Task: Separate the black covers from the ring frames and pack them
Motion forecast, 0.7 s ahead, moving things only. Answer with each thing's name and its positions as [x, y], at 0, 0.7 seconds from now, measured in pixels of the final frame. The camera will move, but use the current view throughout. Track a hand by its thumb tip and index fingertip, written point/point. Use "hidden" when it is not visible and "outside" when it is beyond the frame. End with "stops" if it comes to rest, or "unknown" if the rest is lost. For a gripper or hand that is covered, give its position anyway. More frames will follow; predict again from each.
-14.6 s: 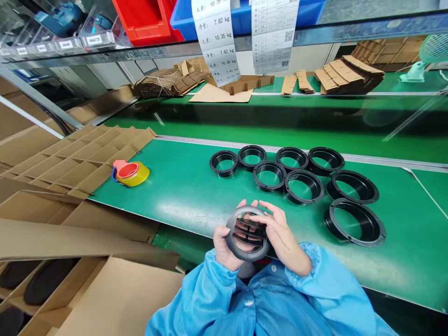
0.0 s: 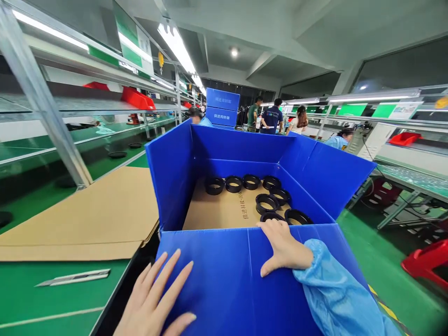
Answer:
right hand: [257, 278]/[254, 230] [279, 222]/[275, 195]

